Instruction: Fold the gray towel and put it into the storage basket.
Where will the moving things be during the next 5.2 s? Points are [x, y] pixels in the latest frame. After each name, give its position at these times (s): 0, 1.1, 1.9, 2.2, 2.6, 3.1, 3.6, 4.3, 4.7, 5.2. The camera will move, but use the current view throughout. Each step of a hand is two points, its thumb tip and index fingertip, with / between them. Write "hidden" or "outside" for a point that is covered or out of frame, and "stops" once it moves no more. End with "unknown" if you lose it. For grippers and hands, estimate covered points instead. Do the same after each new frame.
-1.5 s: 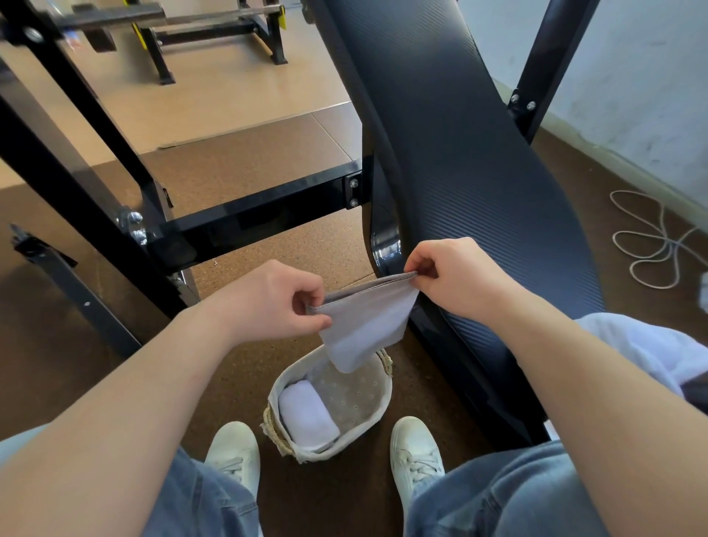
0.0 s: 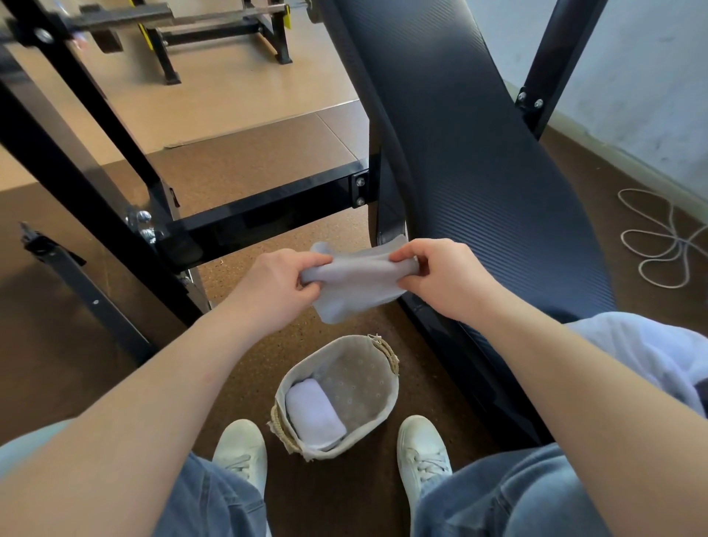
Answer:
gray towel: [356, 280] [368, 304] [360, 279] [362, 279] [364, 273] [362, 268] [357, 273] [351, 313] [355, 326] [365, 343]
left hand: [317, 277]/[331, 252] [323, 252]/[327, 249] [323, 273]/[335, 235] [323, 251]/[321, 211] [349, 287]/[338, 237] [333, 283]/[333, 247] [320, 255]/[321, 242] [318, 272]/[300, 258] [328, 287]/[292, 266] [317, 298]/[329, 293]
right hand: [405, 271]/[389, 250] [416, 237]/[403, 236] [409, 268]/[391, 232] [410, 243]/[399, 221] [388, 257]/[391, 233] [397, 279]/[383, 245] [381, 281]/[380, 246] [352, 313]/[358, 285] [345, 291]/[349, 290] [372, 297]/[362, 284]

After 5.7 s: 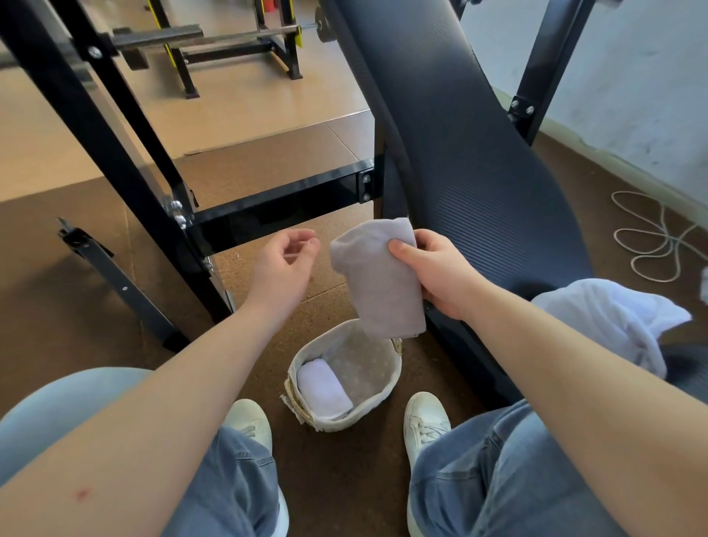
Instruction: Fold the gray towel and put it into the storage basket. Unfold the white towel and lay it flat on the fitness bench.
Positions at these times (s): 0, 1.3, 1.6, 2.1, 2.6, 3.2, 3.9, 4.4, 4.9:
gray towel: [379, 278] [349, 322] [352, 359] [348, 381] [342, 382] [342, 385] [353, 390] stops
left hand: [312, 238]/[314, 230] [322, 299]/[315, 294] [324, 355]/[321, 338] [327, 385]/[325, 358] [334, 394]/[317, 358] [338, 406]/[317, 356] [344, 368]/[332, 327] [395, 316]/[382, 263] [505, 323]/[499, 267]
right hand: [388, 238]/[389, 234] [346, 307]/[344, 289] [352, 338]/[348, 322] [348, 360]/[346, 347] [343, 388]/[330, 362] [334, 380]/[321, 351] [344, 352]/[336, 309] [395, 301]/[386, 247] [528, 296]/[531, 250]

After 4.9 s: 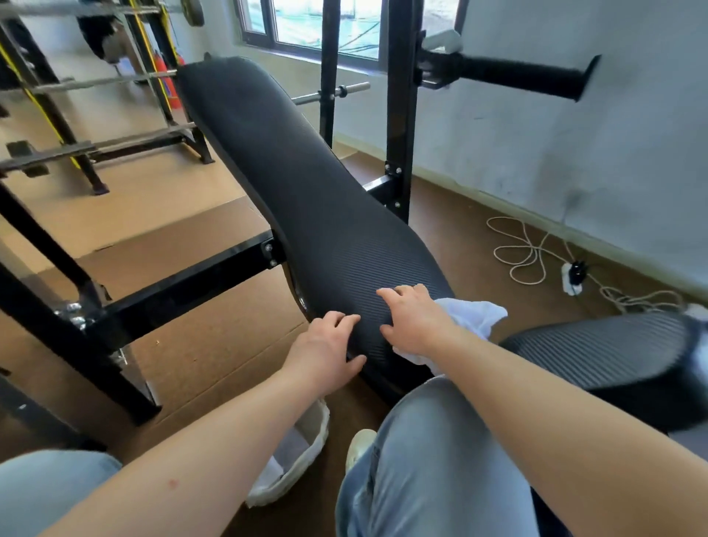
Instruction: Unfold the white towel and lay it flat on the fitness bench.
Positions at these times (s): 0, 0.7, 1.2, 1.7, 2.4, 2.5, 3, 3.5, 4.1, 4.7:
white towel: [465, 321] [440, 341] [423, 341] [429, 351] [416, 365] [413, 367] [405, 343] [385, 347] [378, 317] [354, 302]
left hand: [367, 351]/[357, 306] [410, 345]/[409, 344] [388, 280]/[398, 275] [427, 332]/[418, 324] [394, 298]/[392, 293] [424, 314]/[406, 327] [389, 286]/[387, 281] [374, 360]/[407, 310] [348, 279]/[346, 262] [329, 255]/[331, 234]
right hand: [382, 324]/[381, 288] [461, 337]/[458, 312] [415, 304]/[414, 297] [464, 282]/[462, 286] [444, 354]/[440, 346] [440, 356]/[439, 349] [442, 363]/[433, 299] [422, 371]/[407, 318] [451, 349]/[459, 298] [378, 299]/[386, 267]

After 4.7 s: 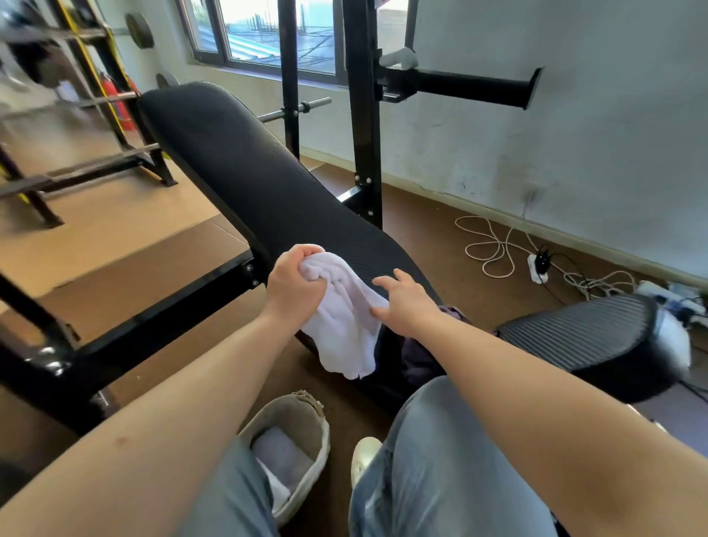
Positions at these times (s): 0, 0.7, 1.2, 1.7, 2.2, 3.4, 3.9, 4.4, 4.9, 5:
white towel: [343, 313] [325, 339] [322, 338] [291, 341] [317, 305] [318, 245] [365, 171] [321, 213] [309, 226] [306, 224]
left hand: [320, 272]/[321, 252] [324, 300]/[302, 266] [314, 285]/[305, 275] [287, 264]/[284, 285] [248, 202]/[264, 236] [74, 13]/[100, 30] outside [175, 73]/[176, 79] [177, 119]/[175, 119] [176, 123]/[172, 122]
right hand: [370, 309]/[374, 277] [321, 259]/[324, 260] [319, 304]/[297, 245] [343, 277]/[332, 243] [343, 253]/[325, 232] outside outside [351, 73]/[364, 39] [305, 120]/[311, 93] [298, 122]/[303, 97]

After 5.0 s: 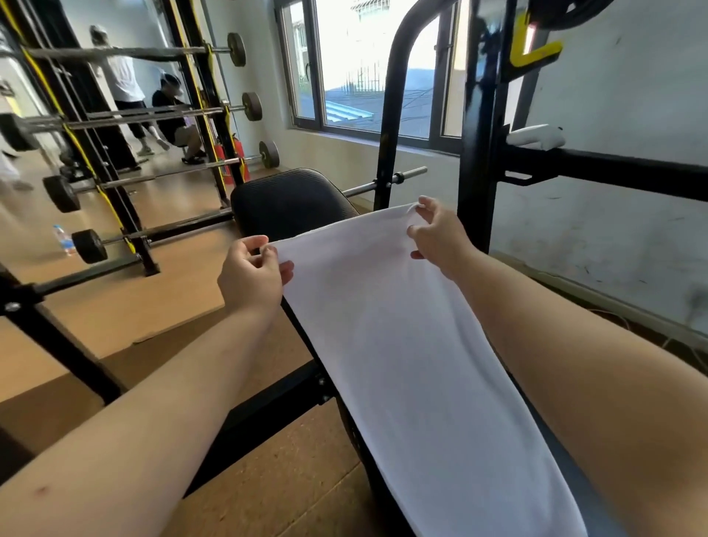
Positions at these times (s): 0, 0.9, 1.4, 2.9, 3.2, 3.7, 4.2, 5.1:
white towel: [412, 371] [388, 344] [398, 363] [379, 335] [373, 331] [377, 330] [383, 320] [355, 294]
left hand: [264, 241]/[260, 237] [246, 243]/[248, 236] [288, 259]/[284, 240] [419, 474]/[430, 495] [400, 450]/[420, 466] [419, 402]/[390, 439] [351, 318]/[350, 320] [257, 228]/[255, 233]
right hand: [415, 231]/[423, 196] [350, 218]/[353, 218] [394, 255]/[407, 236] [560, 432]/[566, 414] [574, 411]/[573, 383] [594, 383]/[577, 373] [528, 302]/[524, 284] [390, 192]/[387, 194]

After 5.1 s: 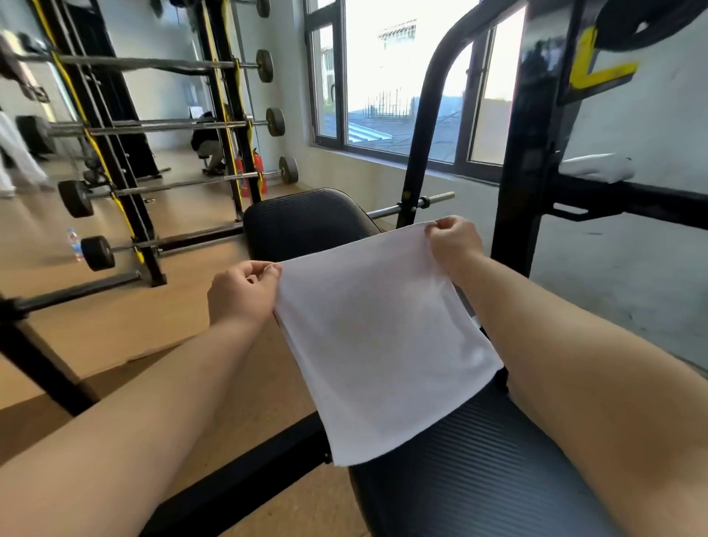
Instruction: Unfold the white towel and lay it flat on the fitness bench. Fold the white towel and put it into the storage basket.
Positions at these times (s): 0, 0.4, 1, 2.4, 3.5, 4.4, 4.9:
white towel: [378, 338] [375, 344] [379, 332] outside outside outside outside
left hand: [270, 258]/[267, 263] [270, 265]/[269, 270] [250, 253]/[246, 251] outside outside outside outside
right hand: [430, 222]/[426, 224] [404, 247]/[404, 241] [476, 207]/[470, 204] outside outside outside outside

